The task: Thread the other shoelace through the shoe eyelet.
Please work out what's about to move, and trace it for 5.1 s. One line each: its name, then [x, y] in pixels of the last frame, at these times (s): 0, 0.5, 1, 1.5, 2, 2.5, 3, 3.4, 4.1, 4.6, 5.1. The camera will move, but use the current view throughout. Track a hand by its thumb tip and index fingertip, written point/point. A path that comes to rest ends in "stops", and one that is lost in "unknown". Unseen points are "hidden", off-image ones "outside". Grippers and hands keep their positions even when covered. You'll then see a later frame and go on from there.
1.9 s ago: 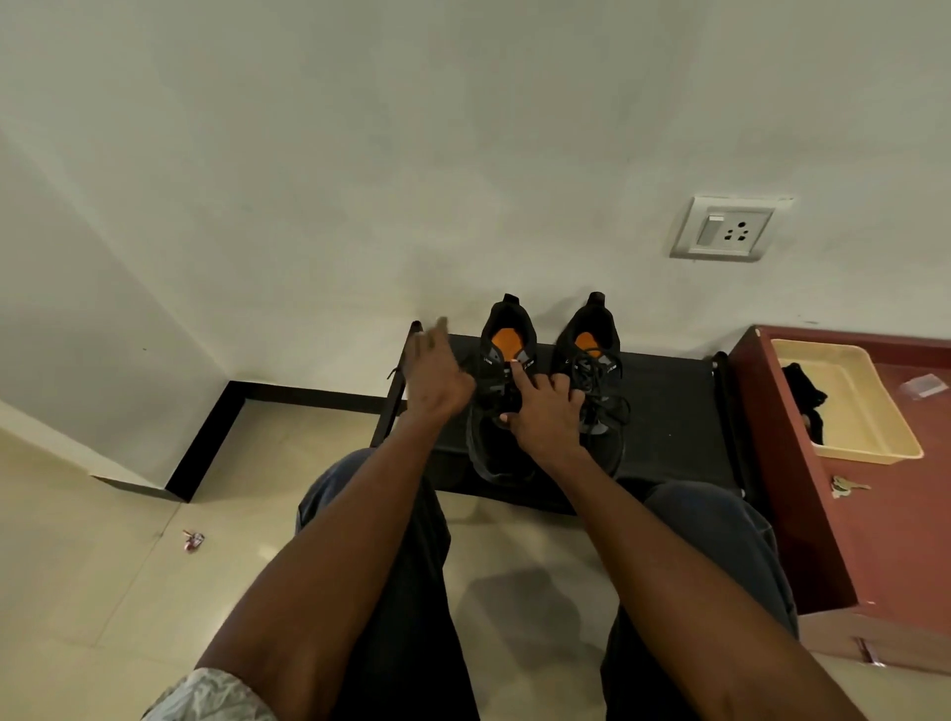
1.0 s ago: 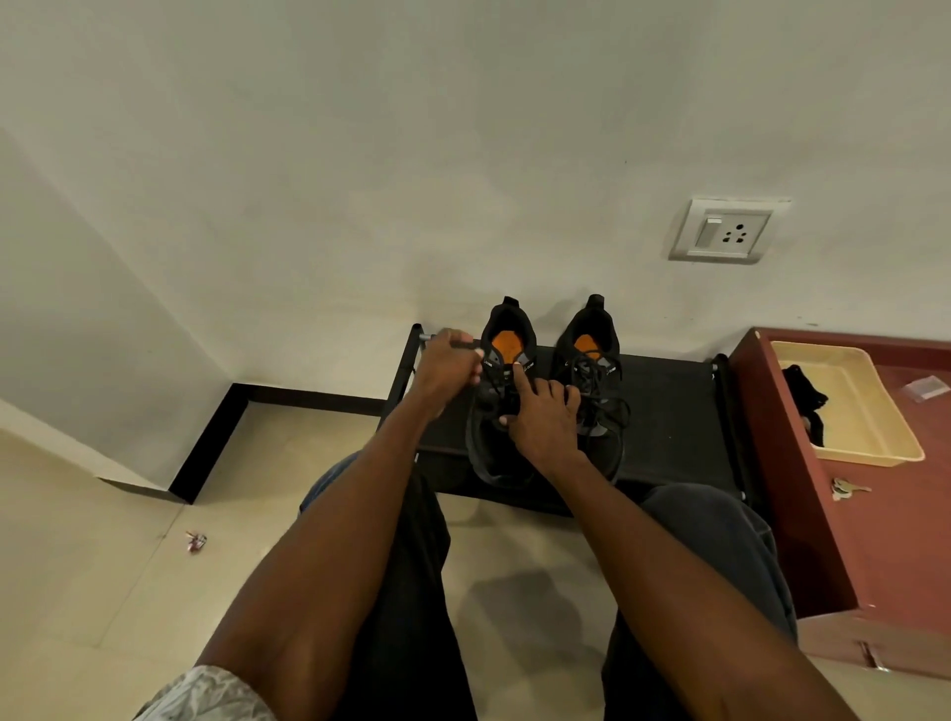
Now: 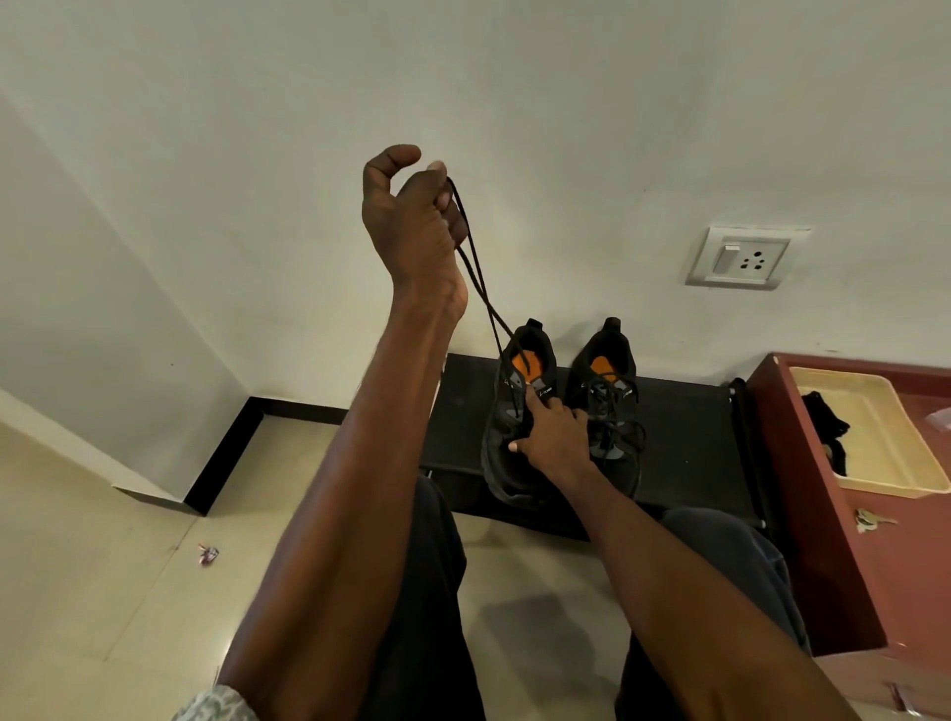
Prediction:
black shoelace: [474, 260] [510, 398] [525, 414] [525, 414] [524, 409] [541, 402] [520, 409] [529, 406] [522, 404] stops
left hand: [440, 186]/[423, 166] [451, 353]/[432, 319] [504, 411]/[495, 424] [494, 410]/[486, 422] [482, 386]/[487, 388] [518, 398]/[528, 412] [511, 402]/[519, 403] [491, 398]/[499, 401] [512, 401]/[514, 398] [490, 392]/[501, 395] [494, 405]/[507, 402]
right hand: [510, 442]/[530, 384] [538, 422]/[539, 370] [548, 413]/[560, 428] [562, 414]/[576, 430] [550, 417]/[542, 405] [577, 396]/[579, 412] [523, 416]/[515, 401] [602, 398]/[609, 384] [529, 411]/[522, 415] [541, 402]/[534, 413] [529, 409]/[521, 411]

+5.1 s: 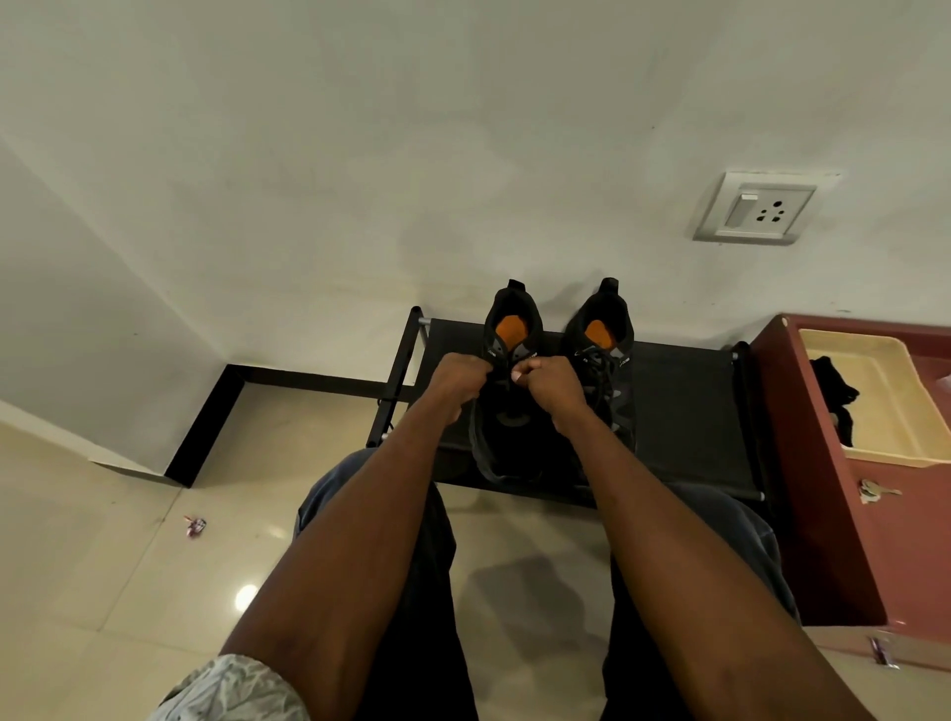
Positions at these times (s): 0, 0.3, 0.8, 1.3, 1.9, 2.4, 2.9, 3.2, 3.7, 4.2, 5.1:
black shoelace: [505, 373] [504, 371] [504, 371] [505, 336] [496, 367] [497, 369] [466, 248] [475, 238] [436, 307] [501, 389] [528, 383]
left hand: [481, 374]/[496, 370] [483, 369]/[491, 368] [497, 370]/[500, 371] [490, 282]/[501, 282] [460, 352]/[428, 313] [488, 356]/[488, 367] [437, 170]/[442, 150] [445, 148]/[438, 125] [357, 228]/[328, 201] [482, 407]/[479, 415] [421, 376]/[404, 374]
right hand: [519, 378]/[510, 381] [512, 376]/[512, 373] [513, 389]/[508, 377] [504, 401]/[522, 342] [504, 399]/[520, 342] [506, 399]/[522, 342] [509, 401]/[522, 344] [508, 400]/[523, 344] [507, 400]/[520, 341] [518, 387]/[528, 382] [593, 342]/[594, 339]

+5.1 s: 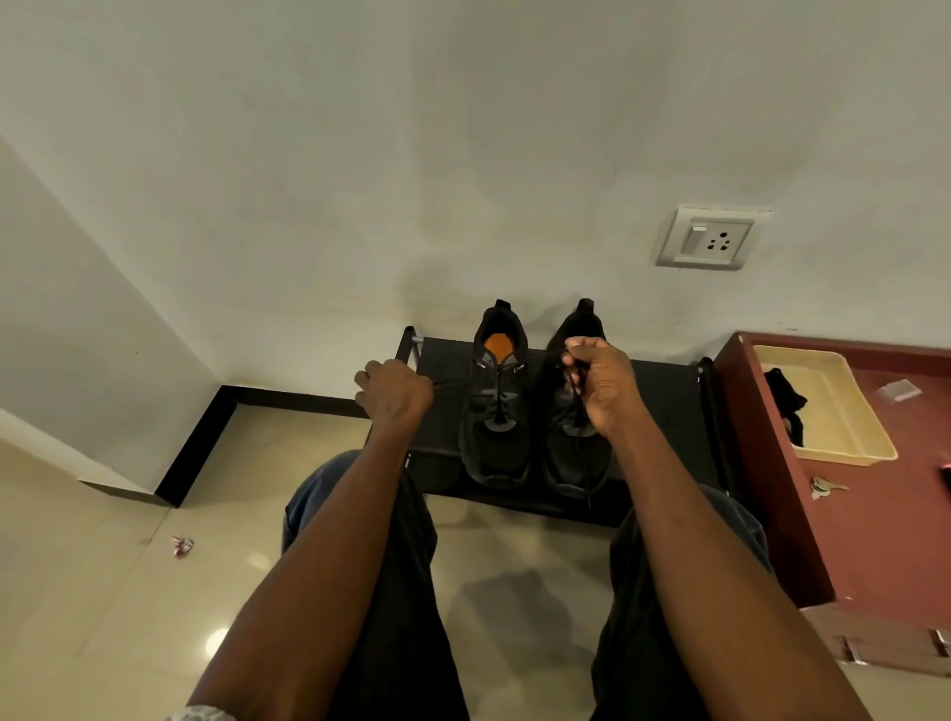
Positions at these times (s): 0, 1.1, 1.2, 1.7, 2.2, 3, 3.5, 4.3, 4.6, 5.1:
black shoelace: [513, 389] [487, 366] [482, 364] [499, 387] [499, 376] [494, 375] [505, 378] [510, 384] [511, 387] [516, 389]
left hand: [415, 384]/[399, 383] [416, 356]/[424, 349] [402, 355]/[409, 349] [509, 387]/[509, 376] [499, 359]/[504, 362] [485, 367]/[492, 369] [497, 368]/[498, 371] [492, 378]/[489, 386] [500, 382]/[500, 379] [502, 383]/[493, 385]
right hand: [569, 351]/[569, 348] [539, 378]/[532, 372] [538, 377]/[525, 375] [512, 375]/[511, 380] [508, 363]/[502, 377] [515, 365]/[500, 342] [528, 365]/[514, 358] [536, 385]/[518, 370] [536, 383]/[514, 363] [530, 392]/[531, 358]

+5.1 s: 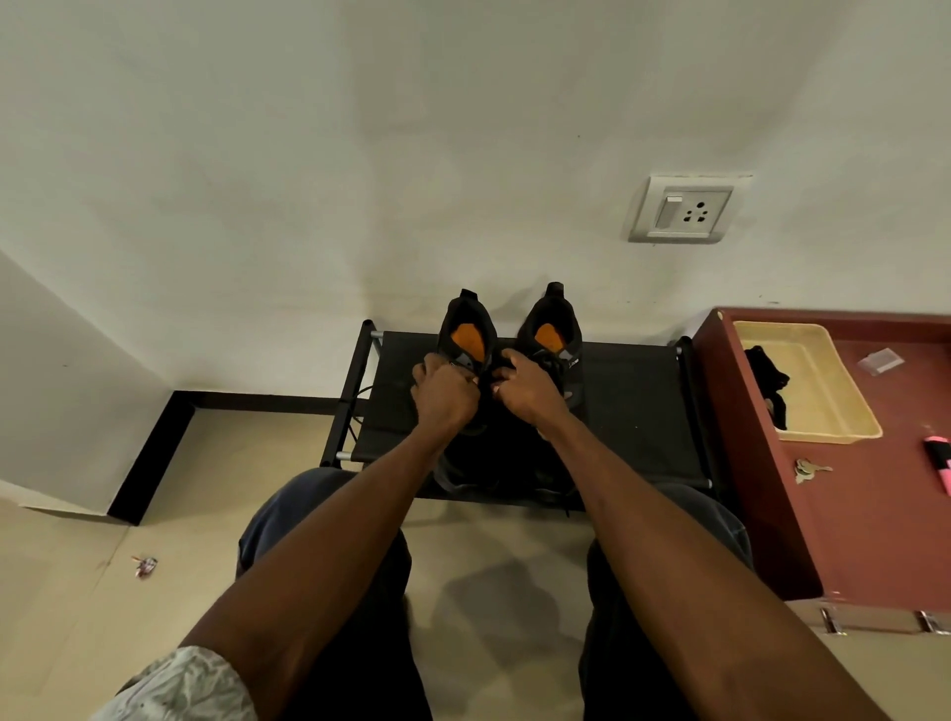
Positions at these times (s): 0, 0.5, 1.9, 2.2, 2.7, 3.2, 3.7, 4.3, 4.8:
black shoelace: [484, 385] [485, 380] [479, 379] [486, 360] [511, 286] [502, 380] [465, 395] [473, 340] [464, 372]
left hand: [468, 381]/[460, 382] [461, 413]/[472, 359] [464, 415]/[475, 349] [462, 419]/[472, 350] [465, 420]/[468, 350] [461, 409]/[443, 334] [456, 456]/[467, 462] [374, 364]/[373, 372] [457, 365]/[461, 372]
right hand: [499, 388]/[500, 350] [494, 378]/[492, 373] [485, 397]/[486, 376] [499, 325]/[488, 337] [543, 234]/[523, 249] [556, 355]/[587, 336] [474, 357]/[463, 361] [550, 322]/[552, 319] [479, 360]/[480, 360]

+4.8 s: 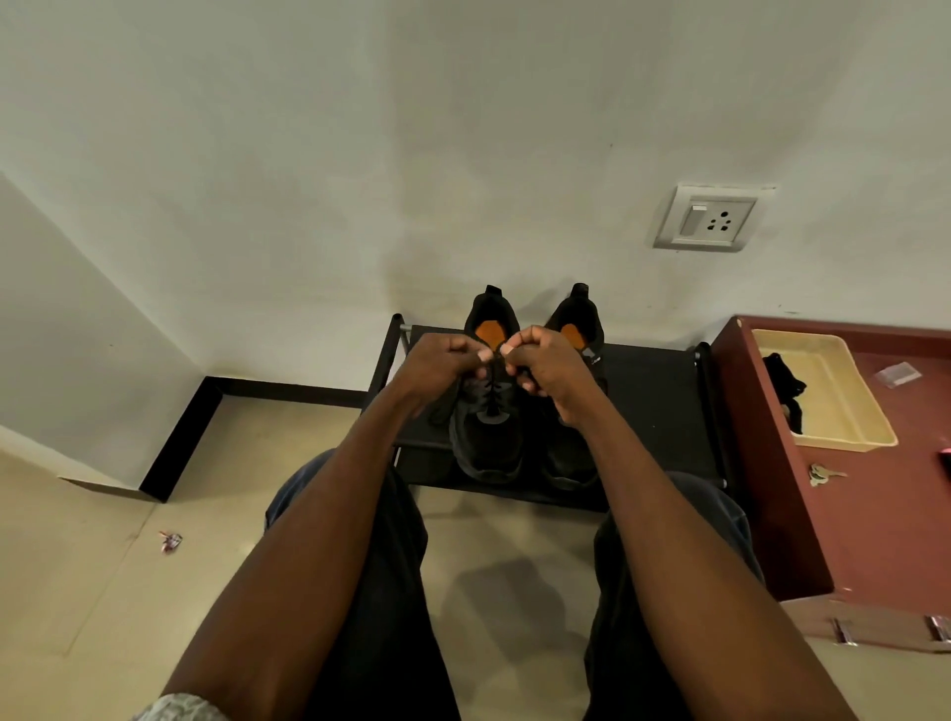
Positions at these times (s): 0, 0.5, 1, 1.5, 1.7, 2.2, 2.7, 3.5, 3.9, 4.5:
black shoelace: [493, 361] [483, 361] [480, 364] [493, 359] [485, 357] [497, 363] [508, 366] [513, 354] [556, 239] [511, 354]
left hand: [488, 355]/[491, 361] [470, 350]/[476, 356] [428, 353]/[433, 361] [487, 351]/[488, 356] [470, 346]/[477, 349] [487, 361]/[489, 363] [500, 365]/[492, 360] [493, 412]/[488, 341] [491, 416]/[486, 343] [491, 407]/[490, 340]
right hand: [508, 351]/[509, 352] [488, 367]/[485, 346] [508, 360]/[513, 372] [505, 355]/[501, 353] [521, 361]/[491, 332] [533, 369]/[505, 347] [531, 380]/[525, 340] [529, 336]/[522, 340] [621, 130]/[615, 132] [519, 364]/[517, 379]

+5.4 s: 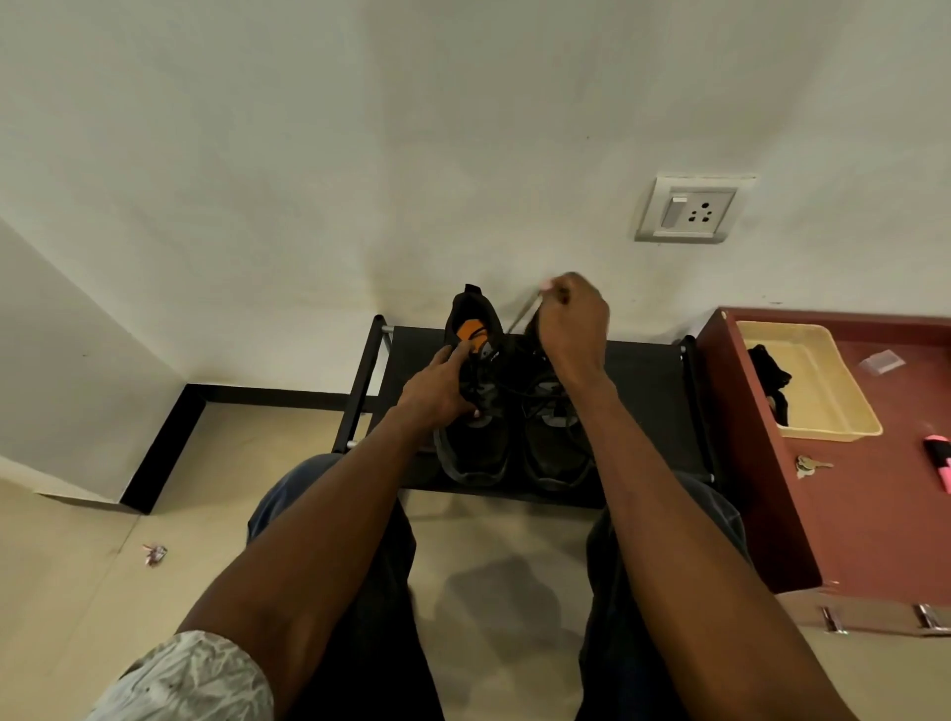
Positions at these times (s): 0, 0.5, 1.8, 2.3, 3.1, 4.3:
black shoelace: [517, 321] [501, 363] [488, 357] [472, 359] [488, 353] [468, 356]
left hand: [477, 411]/[469, 337] [469, 387]/[453, 338] [444, 369]/[449, 368] [465, 359]/[460, 365] [472, 349]/[452, 363] [455, 371]/[458, 363]
right hand: [556, 284]/[546, 293] [513, 404]/[516, 395] [539, 360]/[529, 356] [474, 363]/[470, 360] [502, 365]/[493, 368] [474, 359]/[472, 365]

